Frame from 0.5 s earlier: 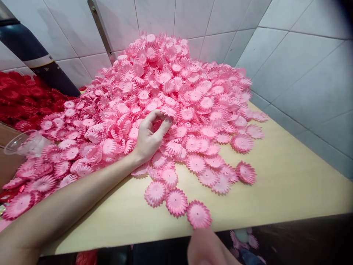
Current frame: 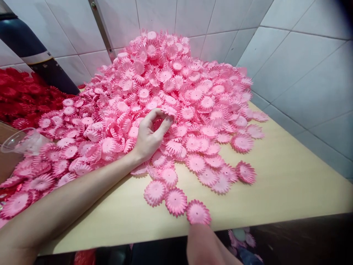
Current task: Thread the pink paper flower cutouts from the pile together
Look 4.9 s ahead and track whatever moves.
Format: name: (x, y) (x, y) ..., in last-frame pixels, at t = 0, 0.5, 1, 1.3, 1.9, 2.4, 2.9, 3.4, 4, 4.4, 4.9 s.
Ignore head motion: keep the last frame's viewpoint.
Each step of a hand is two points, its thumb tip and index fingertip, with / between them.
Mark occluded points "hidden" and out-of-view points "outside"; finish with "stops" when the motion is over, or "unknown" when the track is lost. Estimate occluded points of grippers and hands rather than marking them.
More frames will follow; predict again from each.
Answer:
small stack of pink paper flower cutouts: (167, 112) (165, 111) (162, 106) (161, 106) (160, 107) (164, 108) (161, 111) (165, 108) (165, 111) (164, 111) (165, 104)
left hand: (174, 119)/(170, 121) (170, 119)/(169, 121) (164, 111)/(163, 112) (163, 111)/(162, 114) (167, 112)/(167, 112) (167, 113)/(169, 116) (161, 111)/(159, 117) (165, 113)/(158, 115) (172, 116)/(167, 115) (166, 115)/(164, 121) (164, 110)/(164, 111)

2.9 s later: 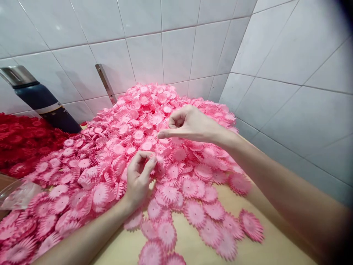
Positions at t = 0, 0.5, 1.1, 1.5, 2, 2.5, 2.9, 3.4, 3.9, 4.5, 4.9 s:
small stack of pink paper flower cutouts: (156, 157) (159, 154) (159, 159) (158, 159) (159, 152) (159, 154) (159, 159) (161, 156) (151, 149) stops
left hand: (156, 158)/(154, 163) (160, 159)/(153, 161) (167, 163)/(162, 161) (161, 161)/(159, 167) (159, 157)/(159, 157) (159, 157)/(159, 160) (164, 161)/(162, 161) (162, 161)/(160, 166) (153, 156)/(145, 149) (154, 156)/(146, 152) (154, 156)/(150, 152)
right hand: (157, 139)/(182, 134) (169, 149)/(168, 145) (153, 167)/(166, 153) (154, 163)/(169, 151) (161, 157)/(166, 147) (162, 158)/(164, 151) (154, 163)/(168, 150) (154, 137)/(173, 131) (159, 160)/(161, 154) (164, 149)/(161, 154) (159, 159)/(152, 149)

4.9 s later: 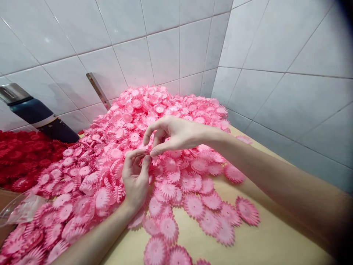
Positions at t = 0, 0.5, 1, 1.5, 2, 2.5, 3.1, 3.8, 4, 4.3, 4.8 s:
small stack of pink paper flower cutouts: (147, 149) (151, 153) (151, 155) (153, 152) (153, 154) (152, 152) (151, 152) (154, 153) (158, 157) (156, 153) (153, 154)
left hand: (149, 156)/(146, 153) (155, 158)/(154, 151) (154, 158)/(155, 163) (156, 158)/(151, 157) (160, 162)/(149, 152) (164, 163)/(152, 150) (165, 165)/(153, 152) (159, 160)/(150, 152) (164, 164)/(156, 157) (160, 161)/(150, 150) (166, 167)/(150, 151)
right hand: (154, 159)/(146, 149) (150, 153)/(150, 151) (153, 162)/(152, 154) (157, 151)/(154, 152) (156, 156)/(154, 148) (154, 155)/(153, 150) (152, 153)/(151, 150) (144, 141)/(156, 145) (148, 121)/(157, 131) (148, 146)/(156, 140) (158, 158)/(149, 149)

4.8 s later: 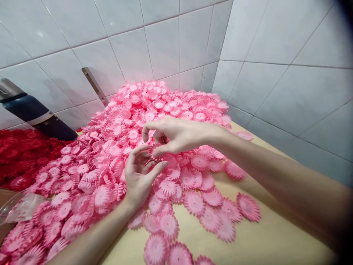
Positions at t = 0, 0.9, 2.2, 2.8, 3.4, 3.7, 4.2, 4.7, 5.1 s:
small stack of pink paper flower cutouts: (152, 151) (154, 153) (153, 152) (152, 151) (153, 151) (153, 146) (141, 155) (128, 163) (134, 168)
left hand: (165, 164)/(149, 148) (167, 164)/(150, 150) (166, 164)/(151, 148) (165, 163)/(150, 149) (161, 157)/(151, 147) (157, 149)/(148, 138) (151, 159)/(147, 168) (135, 166)/(134, 165) (138, 171)/(134, 165)
right hand: (157, 155)/(148, 145) (156, 159)/(152, 154) (156, 158)/(152, 147) (155, 156)/(157, 150) (144, 147)/(158, 147) (142, 129)/(158, 137) (142, 110)/(161, 125) (153, 128)/(160, 126) (153, 145)/(151, 135)

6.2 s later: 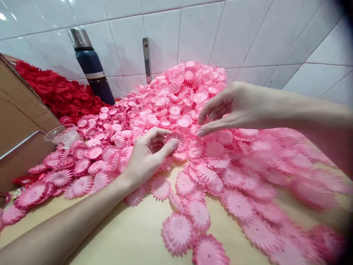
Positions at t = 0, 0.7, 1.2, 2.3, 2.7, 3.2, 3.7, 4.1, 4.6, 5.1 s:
small stack of pink paper flower cutouts: (176, 140) (184, 137) (183, 140) (181, 141) (181, 142) (183, 139) (180, 140) (181, 138) (180, 142) (188, 148)
left hand: (180, 143)/(174, 138) (183, 149)/(187, 143) (182, 148)/(185, 139) (180, 140)/(180, 134) (193, 160)/(183, 136) (189, 158)/(181, 130) (190, 159)/(179, 130) (192, 159)/(182, 133) (184, 147)/(178, 134) (187, 148)/(182, 147)
right hand: (198, 135)/(205, 130) (189, 135)/(183, 133) (196, 115)/(197, 117) (182, 145)/(179, 140) (183, 145)/(181, 139) (177, 147)/(186, 135) (177, 147)/(183, 134) (174, 142)/(191, 133) (169, 139)/(180, 140) (178, 108)/(190, 114)

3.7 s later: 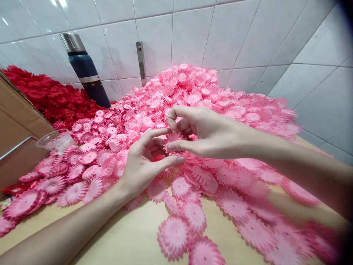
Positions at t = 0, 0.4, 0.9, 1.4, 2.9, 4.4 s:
small stack of pink paper flower cutouts: (174, 142) (175, 140) (174, 144) (182, 149) (175, 141) (174, 140)
left hand: (185, 161)/(173, 132) (186, 161)/(175, 135) (179, 149)/(172, 136) (181, 150)/(177, 149) (175, 144)/(172, 140) (177, 144)/(171, 138)
right hand: (172, 149)/(176, 136) (168, 144)/(184, 135) (163, 142)/(175, 142) (171, 111)/(183, 116) (181, 142)/(178, 145) (175, 143)/(174, 134)

